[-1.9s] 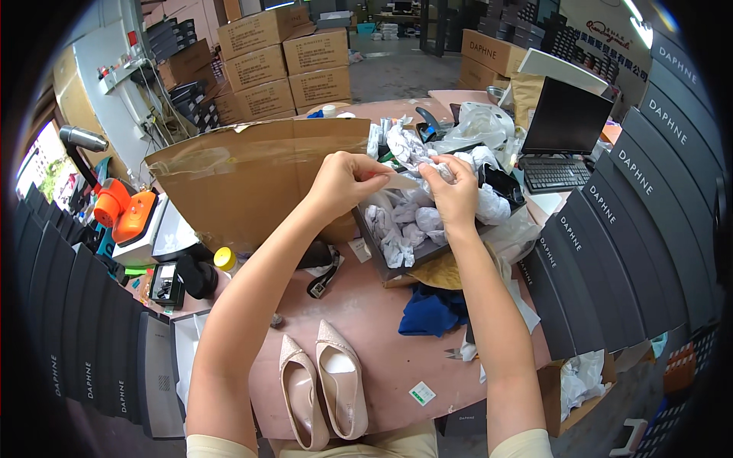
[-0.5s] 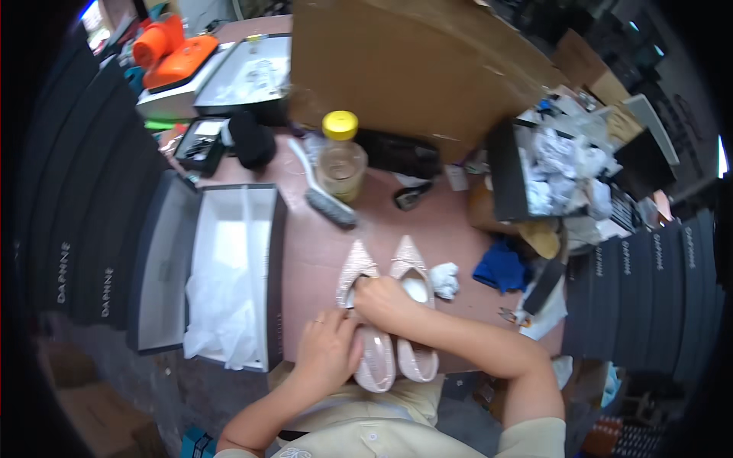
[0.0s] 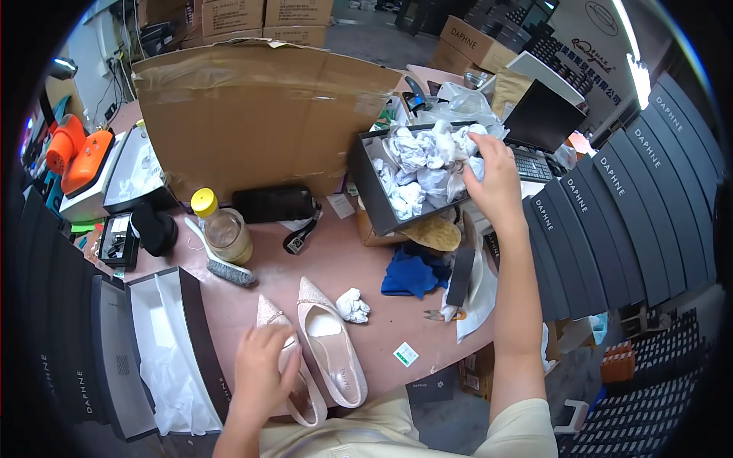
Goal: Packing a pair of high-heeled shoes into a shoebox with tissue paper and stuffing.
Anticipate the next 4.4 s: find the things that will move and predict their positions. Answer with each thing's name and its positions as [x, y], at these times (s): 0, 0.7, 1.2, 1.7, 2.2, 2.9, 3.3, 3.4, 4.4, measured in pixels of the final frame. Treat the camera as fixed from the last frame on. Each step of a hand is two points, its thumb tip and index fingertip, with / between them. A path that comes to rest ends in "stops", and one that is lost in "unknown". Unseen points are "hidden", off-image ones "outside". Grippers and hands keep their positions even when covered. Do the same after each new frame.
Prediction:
crumpled white paper wad: hidden [419, 146] [301, 235] [292, 343] [281, 342] [275, 344] [262, 348] [262, 348] [284, 340]
crumpled white paper wad: hidden hidden hidden hidden hidden [463, 217] [326, 334] [319, 339] [317, 318]
crumpled white paper wad: [474, 167] [479, 175] [483, 169] [490, 159] hidden hidden hidden hidden hidden
left hand: [295, 351]/[292, 329] [400, 170]/[407, 128] [323, 254]/[289, 228] [284, 361]/[283, 344] [273, 355]/[277, 345] [274, 356]/[271, 331] [318, 351]/[312, 328] [318, 347]/[316, 332] [274, 361]/[272, 343]
right hand: [467, 164]/[465, 144] [494, 172]/[501, 153] [486, 185]/[499, 152] [486, 150]/[494, 145] [434, 159]/[437, 134] [458, 224]/[482, 195] [330, 347]/[320, 319] [336, 355]/[319, 323] [328, 318]/[326, 301]

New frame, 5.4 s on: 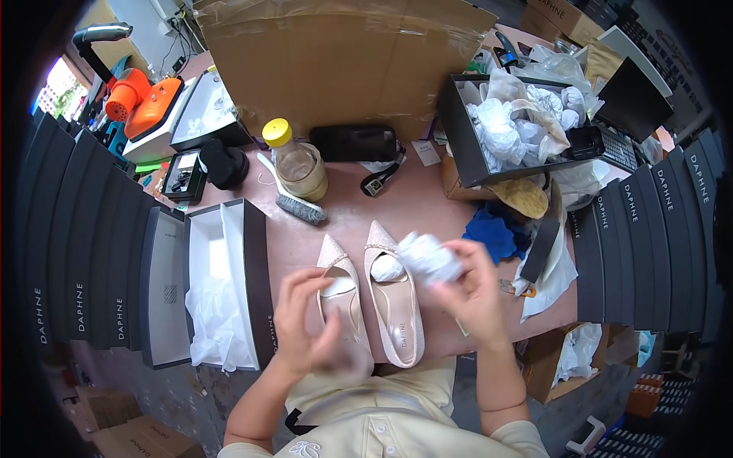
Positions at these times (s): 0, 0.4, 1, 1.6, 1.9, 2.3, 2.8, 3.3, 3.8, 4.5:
pale pink high-heeled shoe: [340, 303] [340, 303] [340, 303] [340, 303] [339, 315] [340, 312] [342, 309] [342, 307] [323, 310] [323, 331]
pale pink high-heeled shoe: [393, 295] [393, 295] [393, 295] [393, 295] [393, 295] [393, 295] [393, 295] [400, 289] [392, 297] [443, 325]
crumpled white paper wad: [425, 259] [425, 259] [434, 261] [344, 280] [330, 288] [327, 281] [340, 281] [340, 277] [325, 282] hidden
crumpled white paper wad: [429, 259] [475, 239] [579, 110] [583, 130] stops
left hand: [333, 312]/[330, 285] [366, 299]/[366, 277] [422, 272]/[434, 244] [333, 291]/[334, 280] [325, 304]/[320, 285] [329, 296]/[317, 275] [342, 329]/[320, 306] [347, 329]/[325, 300] [334, 363]/[300, 306] [315, 360]/[341, 339]
right hand: [431, 289]/[440, 249] [485, 253]/[492, 229] [580, 122]/[596, 114] [375, 313]/[371, 291] [346, 292]/[338, 280] [346, 288]/[337, 277] [415, 292]/[431, 252] [390, 266]/[394, 229] [410, 336]/[424, 294] [439, 355]/[400, 358]

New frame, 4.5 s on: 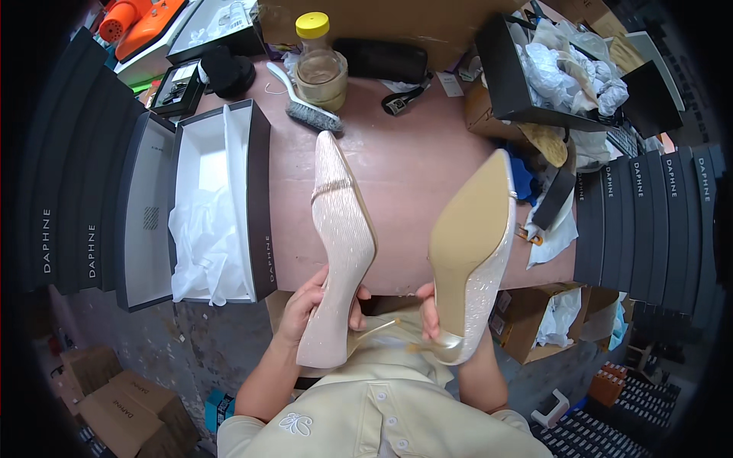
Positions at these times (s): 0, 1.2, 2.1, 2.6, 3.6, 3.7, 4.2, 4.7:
pale pink high-heeled shoe: [341, 250] [327, 312] [258, 333] [363, 221] [387, 223] [353, 219] [345, 221] [345, 221]
pale pink high-heeled shoe: [472, 252] [446, 250] [343, 267] [343, 267] [343, 267] [343, 267] [343, 267] [500, 198]
crumpled white paper wad: hidden hidden hidden [369, 186] [392, 191] [352, 178] [345, 192] [345, 192]
left hand: [323, 288]/[353, 264] [333, 329]/[372, 349] [279, 361]/[304, 366] [363, 255]/[365, 222] [187, 281]/[165, 255] [200, 273]/[180, 238] [197, 259]/[183, 235] [189, 247]/[187, 240]
right hand: [463, 286]/[419, 288] [456, 294]/[418, 296] [291, 292]/[295, 229] [370, 298]/[365, 276] [453, 279]/[449, 253] [395, 278]/[406, 258] [433, 278]/[446, 228] [550, 265]/[518, 236]

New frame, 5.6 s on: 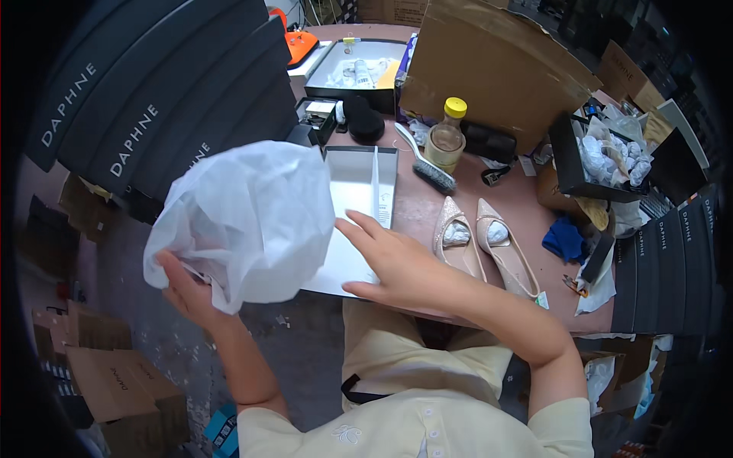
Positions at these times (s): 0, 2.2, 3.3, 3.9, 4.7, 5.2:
pale pink high-heeled shoe: [458, 244] [497, 303] [384, 218] [330, 229] [350, 236] [350, 236]
pale pink high-heeled shoe: [505, 248] [505, 248] [505, 248] [505, 248] [505, 254] [518, 259]
white tissue shoe bag: [246, 223] [490, 240] [374, 204] [327, 224] [350, 236] [350, 236]
left hand: [186, 245]/[183, 228] [470, 304]/[495, 273] [356, 255]/[342, 225] [335, 294]/[319, 268] [366, 311]/[359, 302] [468, 319]/[479, 300]
right hand: [357, 288]/[353, 220] [521, 308]/[497, 284] [441, 275]/[452, 244] [326, 251]/[342, 226] [506, 293]/[510, 275] [528, 303]/[547, 285]

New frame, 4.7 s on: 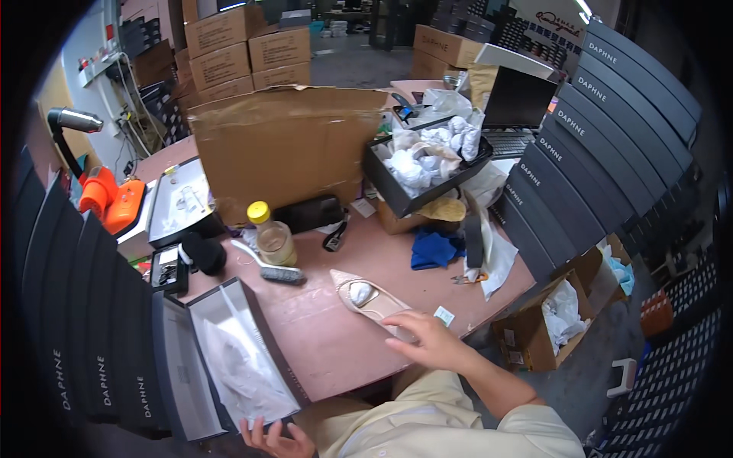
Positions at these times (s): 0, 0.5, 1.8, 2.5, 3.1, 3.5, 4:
pale pink high-heeled shoe: [376, 306] [398, 294] hidden [408, 289] stops
left hand: [288, 419]/[276, 417] [383, 373]/[380, 355] [368, 413]/[361, 409] outside outside outside outside
right hand: [390, 345]/[386, 325] [432, 324]/[441, 297] [326, 391]/[317, 390] [280, 397]/[269, 390] [294, 341]/[296, 339] [297, 317]/[299, 308] [313, 300]/[315, 289]

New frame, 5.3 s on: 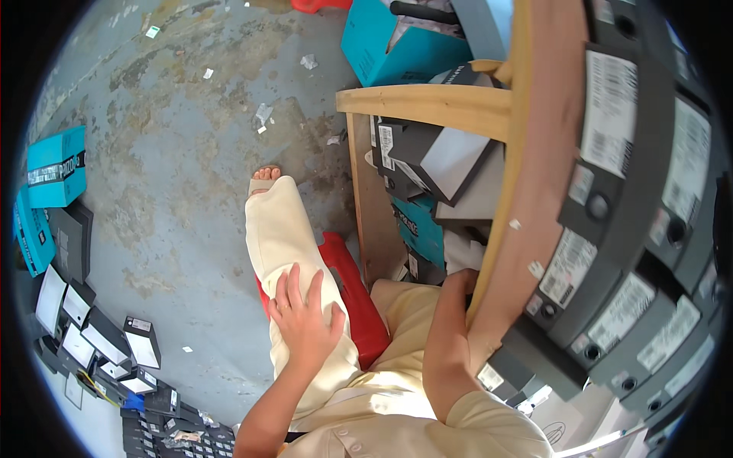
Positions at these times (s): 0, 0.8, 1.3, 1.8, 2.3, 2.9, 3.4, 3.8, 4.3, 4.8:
white tissue shoe bag: [462, 252] [410, 412] [541, 439] [524, 390] [512, 405] [520, 404] [505, 407] [507, 432] [510, 417] [509, 418]
folded bundle of white tissue bags: hidden hidden [600, 400] [525, 402] [626, 253] [606, 300] stops
left hand: [331, 307]/[319, 276] [356, 349]/[376, 319] [495, 457]/[509, 429] [526, 408]/[528, 387] [629, 249]/[627, 230] [520, 421]/[519, 396] [500, 421]/[509, 394] [459, 433]/[466, 419] [494, 432]/[491, 427] [507, 426]/[498, 423]
right hand: [478, 253]/[483, 259] outside/[454, 455] outside/[509, 451] [501, 415]/[499, 406] [498, 428]/[496, 420] [486, 434]/[492, 419] [478, 427]/[483, 420] [528, 447]/[523, 445] [478, 446]/[499, 435] [495, 432]/[496, 426]

